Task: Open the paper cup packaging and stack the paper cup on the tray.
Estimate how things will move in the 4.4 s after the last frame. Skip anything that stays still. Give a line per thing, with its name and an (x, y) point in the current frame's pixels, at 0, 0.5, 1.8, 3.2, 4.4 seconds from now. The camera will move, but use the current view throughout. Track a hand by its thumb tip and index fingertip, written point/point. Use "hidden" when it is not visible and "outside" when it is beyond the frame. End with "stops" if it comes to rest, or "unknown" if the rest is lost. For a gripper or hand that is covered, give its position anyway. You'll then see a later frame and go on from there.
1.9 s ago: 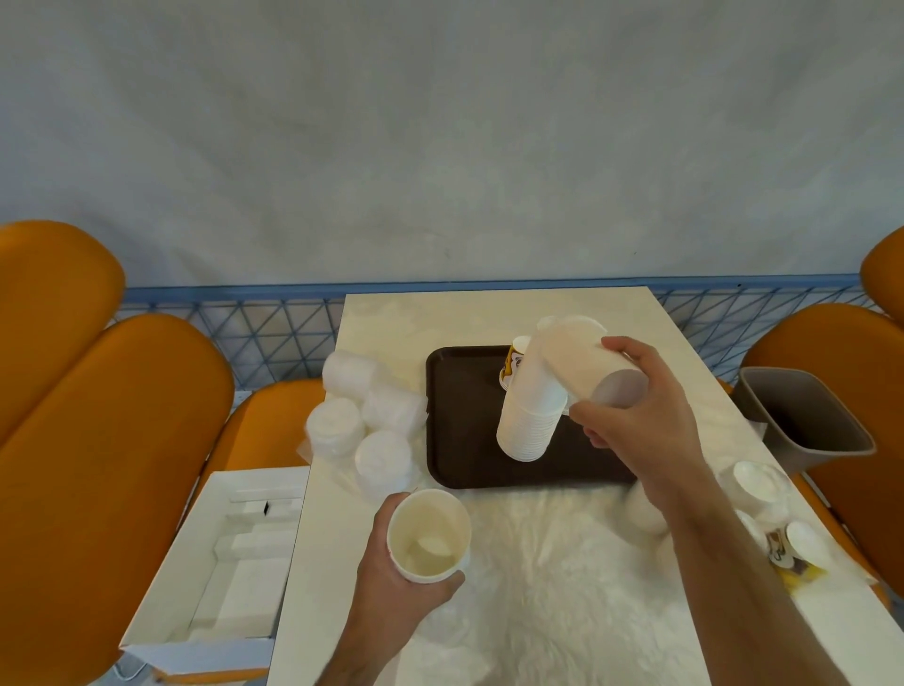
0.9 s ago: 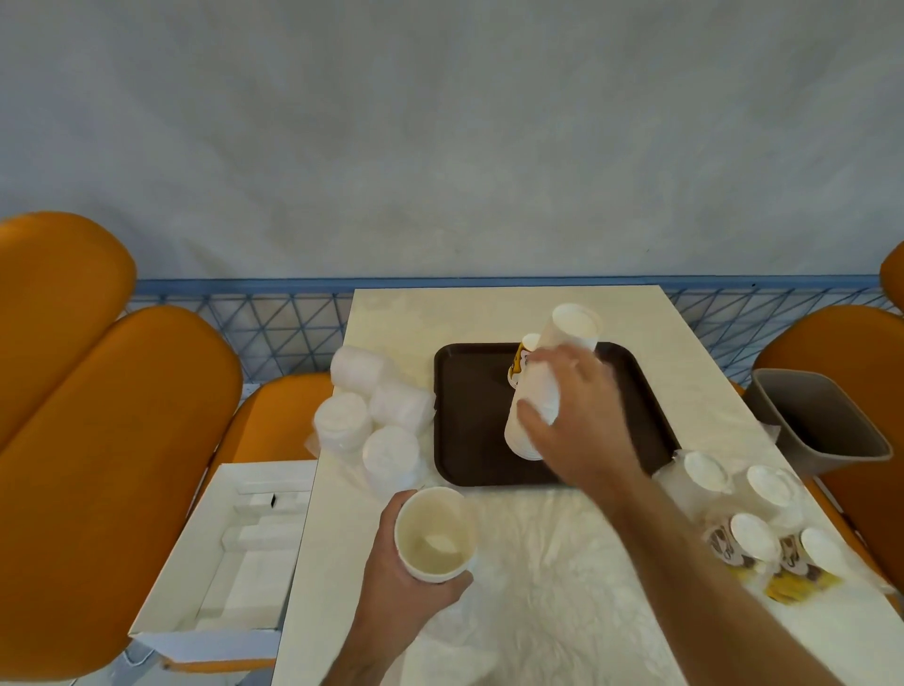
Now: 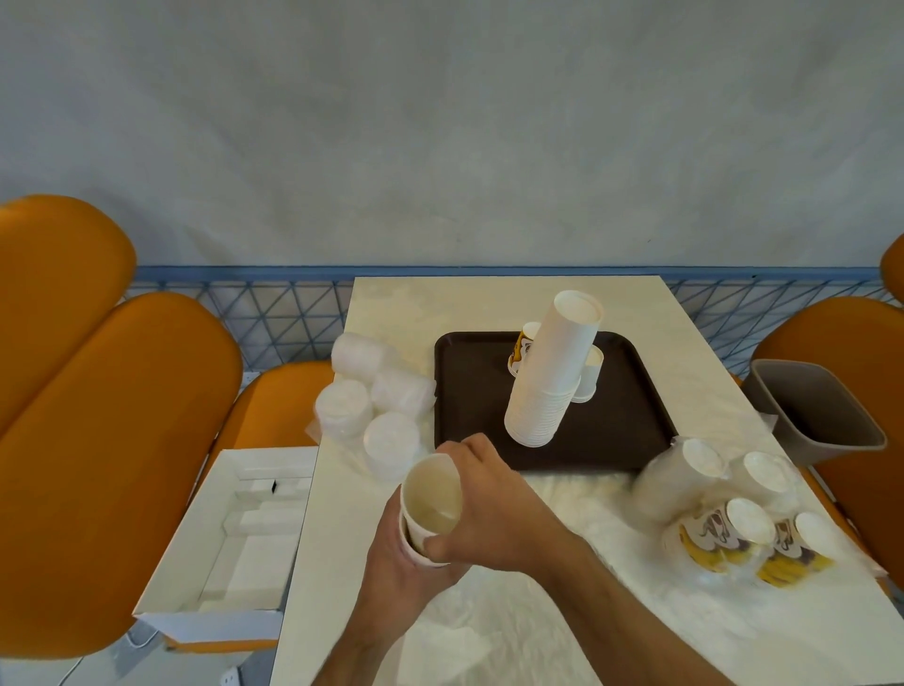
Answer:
large white paper cup: (431, 504) (485, 466) (617, 365) (567, 327) (567, 327)
large white paper cup: hidden (430, 527) (439, 522) (434, 522) (492, 480)
left hand: (488, 560)/(430, 485) (473, 572)/(438, 493) stops
right hand: (420, 549)/(430, 458) (457, 519)/(490, 386) (605, 409)/(637, 339) (431, 551)/(440, 448) (463, 535)/(489, 423)

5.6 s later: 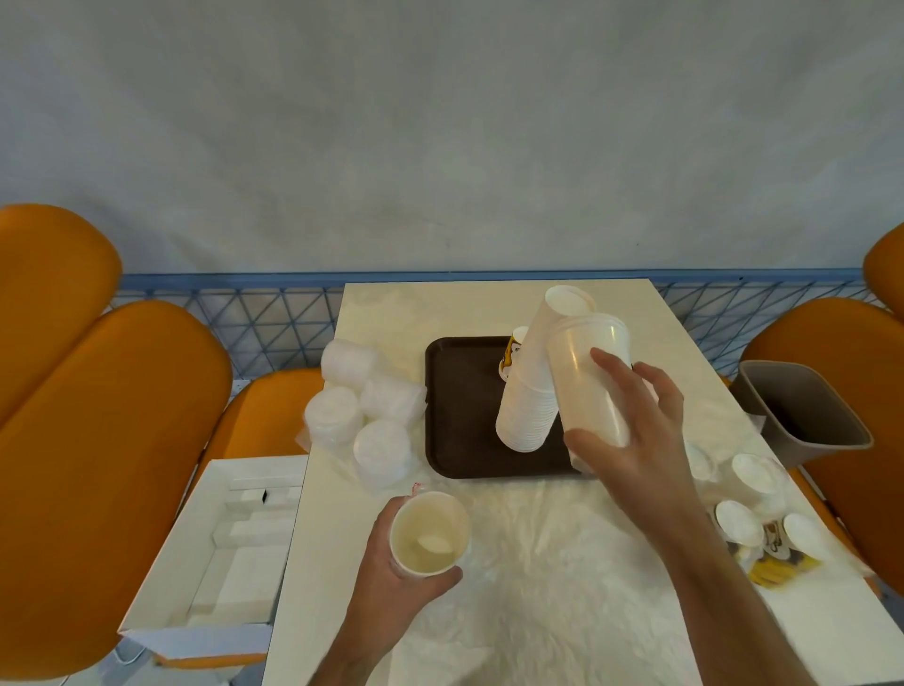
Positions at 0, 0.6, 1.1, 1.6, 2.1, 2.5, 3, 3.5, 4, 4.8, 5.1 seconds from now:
large white paper cup: (590, 385) (593, 301) (556, 321) (564, 328) stops
large white paper cup: (429, 533) (429, 534) (430, 534) (423, 533) (421, 527) (428, 521) (440, 520) (460, 480) (523, 415) (624, 304) (594, 277)
clear plastic sleeve with red print: (420, 489) (419, 490) (419, 490) (402, 569) (401, 565) (404, 550) (411, 545) (417, 531) (438, 504) stops
left hand: (465, 580)/(423, 502) (465, 581)/(422, 504) (464, 581)/(423, 502) (462, 583)/(424, 506) (474, 558)/(419, 505) (475, 552)/(420, 493) (452, 574)/(420, 509) (459, 554)/(432, 502) (467, 549)/(446, 505) (455, 542)/(427, 503) (451, 548)/(431, 517)
right hand: (566, 434)/(592, 358) (574, 299)/(632, 238) (555, 321)/(570, 293) (424, 566)/(430, 473) (390, 573)/(425, 474) (405, 568)/(427, 457) (447, 565)/(441, 461) (452, 514)/(471, 414) (489, 451)/(535, 379) (626, 293)/(689, 250) (589, 243)/(639, 220)

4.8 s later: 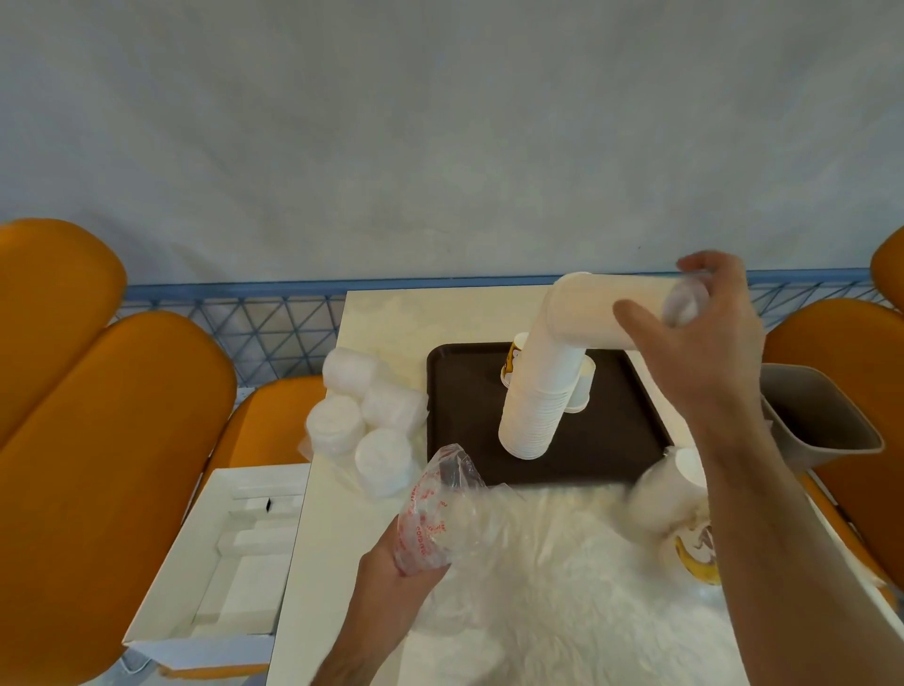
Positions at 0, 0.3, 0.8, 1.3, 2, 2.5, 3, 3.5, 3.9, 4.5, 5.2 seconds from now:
large white paper cup: (621, 311) (594, 286) (564, 321) (566, 338) stops
clear plastic sleeve with red print: (436, 512) (436, 514) (437, 510) (425, 473) (439, 472) (495, 455) (442, 432) (432, 435) (450, 436) (451, 438) (454, 424)
left hand: (456, 552)/(427, 513) (452, 558)/(431, 527) (457, 556)/(429, 512) (444, 508)/(436, 485) (455, 510)/(431, 480) (389, 511)/(383, 473) (267, 484)/(284, 475) (224, 464)/(256, 448) (301, 515)/(309, 436) (293, 483)/(300, 454) (301, 458)/(304, 465)
right hand: (623, 300)/(687, 257) (585, 250)/(635, 227) (553, 321)/(573, 283) (529, 511)/(518, 470) (513, 466)/(489, 473) (560, 451)/(570, 470) (628, 430)/(666, 413) (651, 428)/(663, 404) (641, 433)/(628, 422) (638, 456)/(635, 398) (652, 476)/(641, 386)

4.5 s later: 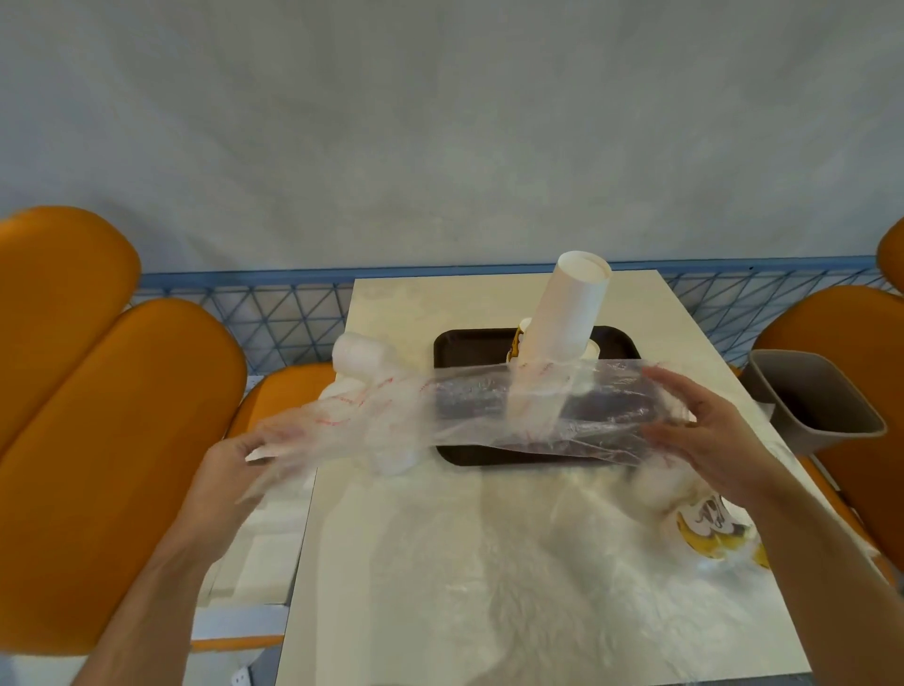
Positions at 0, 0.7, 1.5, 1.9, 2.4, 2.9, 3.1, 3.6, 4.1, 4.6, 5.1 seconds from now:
clear plastic sleeve with red print: (459, 413) (463, 399) (470, 435) (480, 412) (495, 331) (493, 381) (540, 454) (469, 451) (491, 410) (495, 431) (490, 434)
left hand: (308, 455)/(315, 428) (317, 429)/(319, 438) (293, 463)/(290, 424) (447, 425)/(445, 344) (462, 365)/(474, 353) (428, 339)/(455, 335) (439, 326)/(464, 352) (441, 339)/(445, 319) (443, 366)/(428, 369) (466, 375)/(472, 366) (472, 388)/(480, 376)
right hand: (641, 431)/(639, 375) (654, 450)/(644, 364) (630, 416)/(630, 389) (562, 338)/(544, 299) (510, 399)/(509, 355) (520, 351)/(510, 336) (521, 355)/(519, 353) (542, 373)/(557, 369) (537, 365)/(518, 370) (528, 371)/(510, 370) (543, 339)/(514, 363)

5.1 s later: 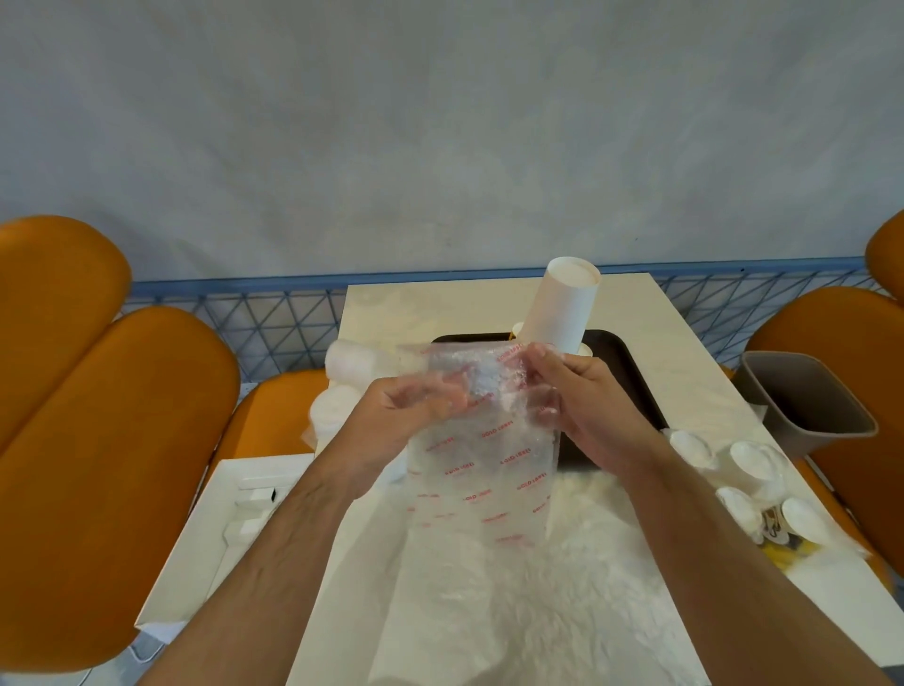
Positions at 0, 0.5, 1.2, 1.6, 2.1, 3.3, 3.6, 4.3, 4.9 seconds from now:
clear plastic sleeve with red print: (480, 441) (462, 447) (444, 414) (458, 408) (471, 439) (476, 466) (476, 471) (486, 522) (460, 592)
left hand: (461, 396)/(470, 383) (428, 374)/(428, 373) (393, 375)/(396, 372) (359, 392)/(362, 384) (382, 416)/(363, 359) (412, 499)/(413, 386) (402, 507)/(404, 388) (422, 574)/(429, 457) (405, 597)/(401, 514)
right hand: (531, 345)/(504, 370) (510, 441)/(493, 418) (512, 444)/(495, 447) (547, 424)/(535, 423) (559, 412)/(551, 422) (549, 439)/(538, 411) (554, 485)/(541, 404) (553, 519)/(537, 472) (448, 592)/(453, 535)

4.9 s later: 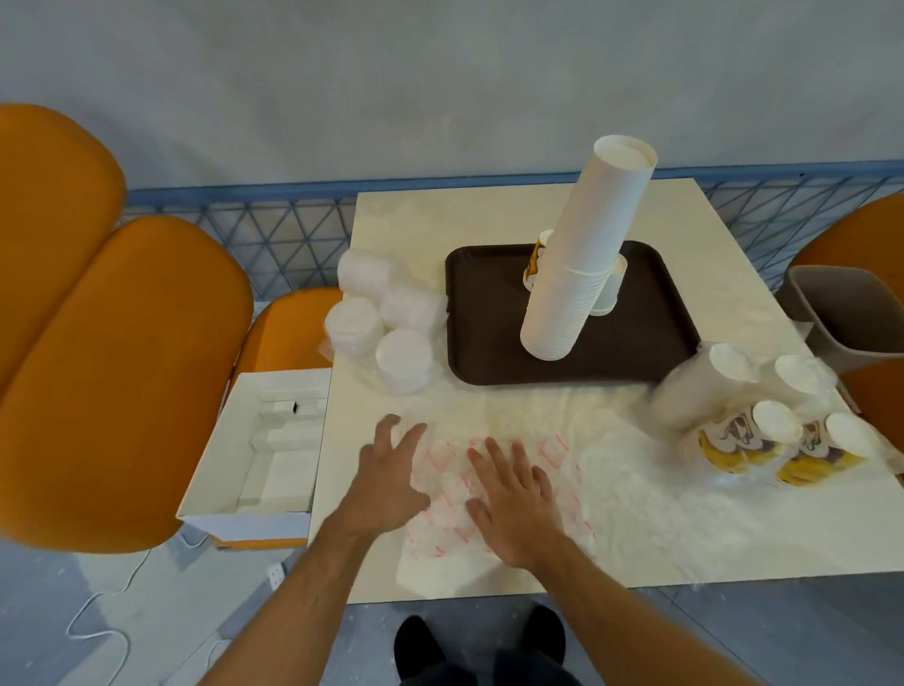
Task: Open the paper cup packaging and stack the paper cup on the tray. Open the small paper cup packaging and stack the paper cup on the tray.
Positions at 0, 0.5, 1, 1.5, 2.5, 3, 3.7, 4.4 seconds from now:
clear plastic sleeve with red print: (480, 495) (470, 495) (474, 498) (487, 505) (600, 466) stops
wrapped stack of small white paper cups: (701, 385) (701, 385) (701, 385) (701, 385) (666, 395) (651, 346) (629, 339) (628, 341)
left hand: (428, 498)/(422, 422) (449, 537)/(452, 454) (422, 567)/(446, 453) (459, 477)/(468, 454) (673, 403)/(665, 394) (665, 319)/(671, 342) (742, 363)/(711, 284) (667, 380)/(642, 282)
right hand: (469, 495)/(474, 444) (481, 526)/(493, 451) (526, 558)/(534, 450) (570, 472)/(559, 449) (705, 398)/(683, 361) (720, 355)/(726, 303) (672, 380)/(670, 367) (734, 306)/(676, 285)

